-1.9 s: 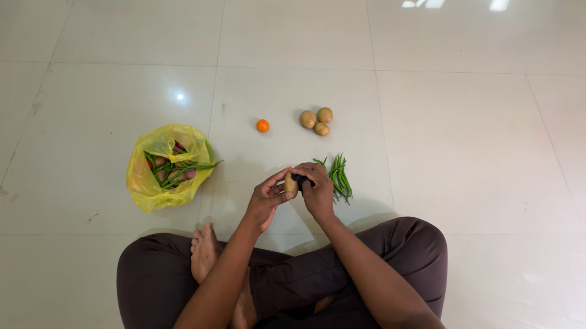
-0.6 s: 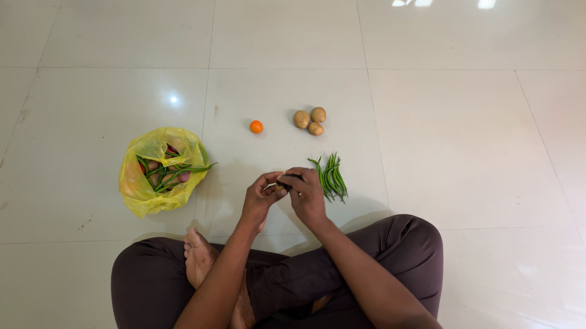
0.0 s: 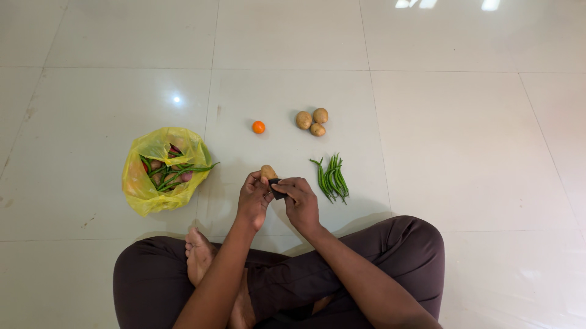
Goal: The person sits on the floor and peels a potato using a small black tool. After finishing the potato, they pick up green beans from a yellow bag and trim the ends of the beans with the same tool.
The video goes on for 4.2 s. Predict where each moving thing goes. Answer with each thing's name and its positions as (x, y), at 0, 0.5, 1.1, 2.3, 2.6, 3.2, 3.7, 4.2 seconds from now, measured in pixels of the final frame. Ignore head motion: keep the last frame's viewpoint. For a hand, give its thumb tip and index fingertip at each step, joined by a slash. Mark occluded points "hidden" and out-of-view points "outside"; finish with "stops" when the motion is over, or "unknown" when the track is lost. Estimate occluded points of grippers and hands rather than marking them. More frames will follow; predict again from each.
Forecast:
brown potato: (268, 174) (280, 186) (275, 174) (265, 193) (267, 193) (272, 181) (278, 179) (280, 181)
small black scrubbing tool: (277, 188) (285, 179) (283, 187) (294, 176) (290, 181) (297, 176) (292, 177) (290, 177)
left hand: (265, 176)/(267, 174) (281, 187)/(279, 177) (270, 176)/(275, 167) (282, 185)/(280, 191) (282, 184)/(282, 187) (273, 181)/(276, 171) (277, 188)/(276, 170) (279, 187)/(278, 167)
right hand: (286, 193)/(274, 184) (295, 186)/(282, 170) (291, 194)/(280, 179) (298, 171)/(299, 165) (291, 174)/(291, 175) (293, 176)/(293, 171) (296, 179)/(290, 167) (296, 181)/(286, 167)

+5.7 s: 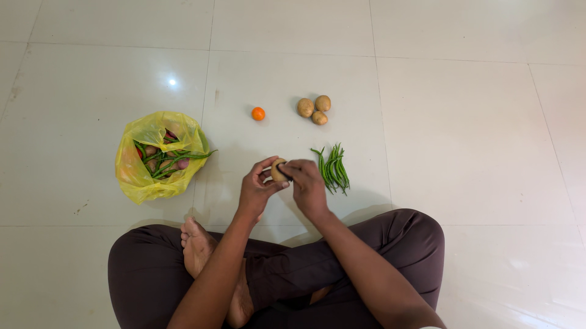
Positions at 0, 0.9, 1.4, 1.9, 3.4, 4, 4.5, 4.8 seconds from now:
left hand: (287, 185)/(278, 158) (285, 185)/(281, 162) (283, 185)/(281, 162) (283, 186)/(281, 163) (272, 173)/(275, 165) (281, 186)/(277, 161) (277, 181)/(264, 154) (284, 189)/(275, 156)

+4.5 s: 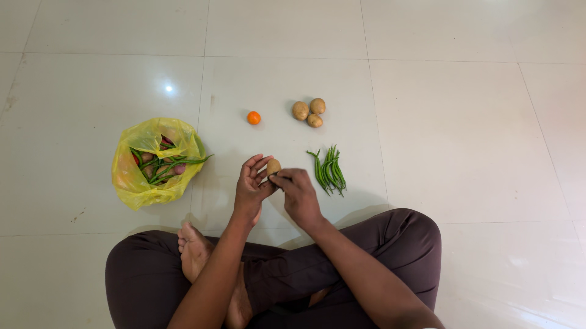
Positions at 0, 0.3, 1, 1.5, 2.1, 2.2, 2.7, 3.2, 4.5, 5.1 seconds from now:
brown potato: (274, 168) (281, 179) (279, 176) (275, 177) (282, 179) (284, 178) (273, 165) (273, 168) (282, 178) (278, 176)
small black scrubbing tool: (277, 177) (288, 171) (286, 169) (285, 171) (289, 169) (291, 169) (281, 175) (281, 176) (291, 167) (288, 170)
left hand: (276, 183)/(262, 156) (283, 191)/(273, 157) (285, 188)/(280, 162) (284, 188)/(276, 163) (290, 189)/(282, 167) (288, 190)/(283, 167) (272, 173)/(275, 161) (273, 175)/(272, 162) (276, 181)/(278, 158) (279, 182)/(278, 162)
right hand: (285, 187)/(273, 177) (294, 175)/(282, 165) (294, 176)/(283, 164) (293, 181)/(282, 168) (296, 172)/(282, 163) (298, 173)/(283, 161) (289, 181)/(277, 169) (290, 181)/(278, 169) (299, 172)/(284, 158) (298, 176)/(283, 165)

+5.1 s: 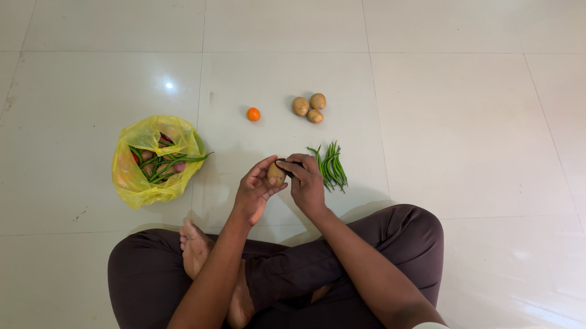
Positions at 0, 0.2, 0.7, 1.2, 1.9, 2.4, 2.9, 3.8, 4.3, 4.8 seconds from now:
small black scrubbing tool: (286, 166) (286, 165) (285, 165) (279, 178) (285, 166) (283, 175) (286, 164) (284, 170) (292, 167) (289, 166)
left hand: (276, 179)/(275, 159) (284, 187)/(277, 160) (283, 185)/(277, 159) (273, 181)/(267, 159) (274, 178)/(276, 161) (261, 167)/(267, 155) (275, 178)/(280, 160) (267, 172)/(275, 160) (281, 180)/(283, 162) (274, 177)/(278, 162)
right hand: (295, 173)/(280, 161) (294, 171)/(279, 159) (293, 174)/(279, 161) (290, 182)/(274, 173) (296, 172)/(280, 160) (294, 181)/(278, 170) (295, 169)/(281, 157) (292, 174)/(280, 161) (300, 170)/(286, 160) (296, 171)/(284, 157)

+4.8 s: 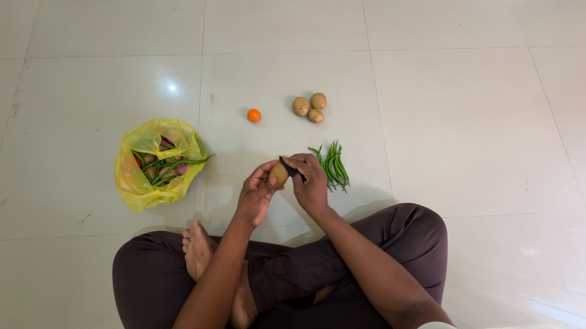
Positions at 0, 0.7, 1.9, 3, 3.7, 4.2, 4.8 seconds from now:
brown potato: (278, 175) (278, 172) (271, 175) (279, 175) (283, 176) (269, 164) (280, 177)
small black scrubbing tool: (289, 166) (293, 171) (277, 174) (293, 172) (290, 166) (278, 178) (285, 169)
left hand: (275, 177)/(278, 162) (279, 178)/(276, 165) (274, 184)/(269, 168) (281, 185)/(272, 165) (275, 177)/(278, 163) (264, 168)/(265, 159) (284, 184)/(280, 165)
right hand: (296, 171)/(284, 158) (296, 171)/(288, 157) (282, 184)/(272, 173) (297, 174)/(284, 164) (298, 171)/(283, 160) (286, 184)/(272, 173) (294, 174)/(281, 163)

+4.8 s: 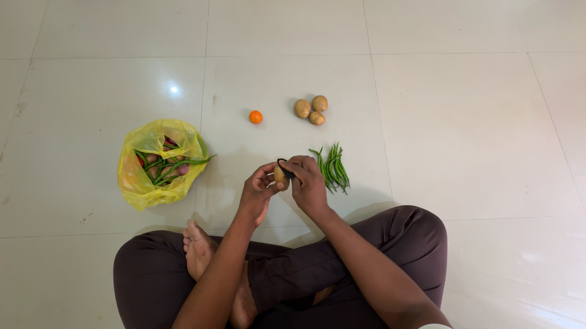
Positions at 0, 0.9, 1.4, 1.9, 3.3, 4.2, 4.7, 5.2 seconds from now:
brown potato: (281, 176) (280, 175) (283, 178) (268, 169) (276, 169) (280, 171) (279, 173) (285, 174)
small black scrubbing tool: (286, 168) (286, 167) (289, 170) (281, 182) (293, 170) (288, 174) (284, 171) (297, 167)
left hand: (285, 183)/(280, 164) (284, 182)/(279, 164) (289, 185)/(281, 166) (267, 173)/(266, 163) (271, 171)/(274, 158) (285, 186)/(279, 161) (286, 190)/(278, 161) (284, 181)/(283, 160)
right hand: (295, 174)/(282, 162) (295, 174)/(281, 163) (296, 173)/(282, 162) (285, 190)/(272, 182) (296, 175)/(285, 158) (291, 180)/(278, 171) (291, 179)/(280, 169) (298, 167)/(289, 158)

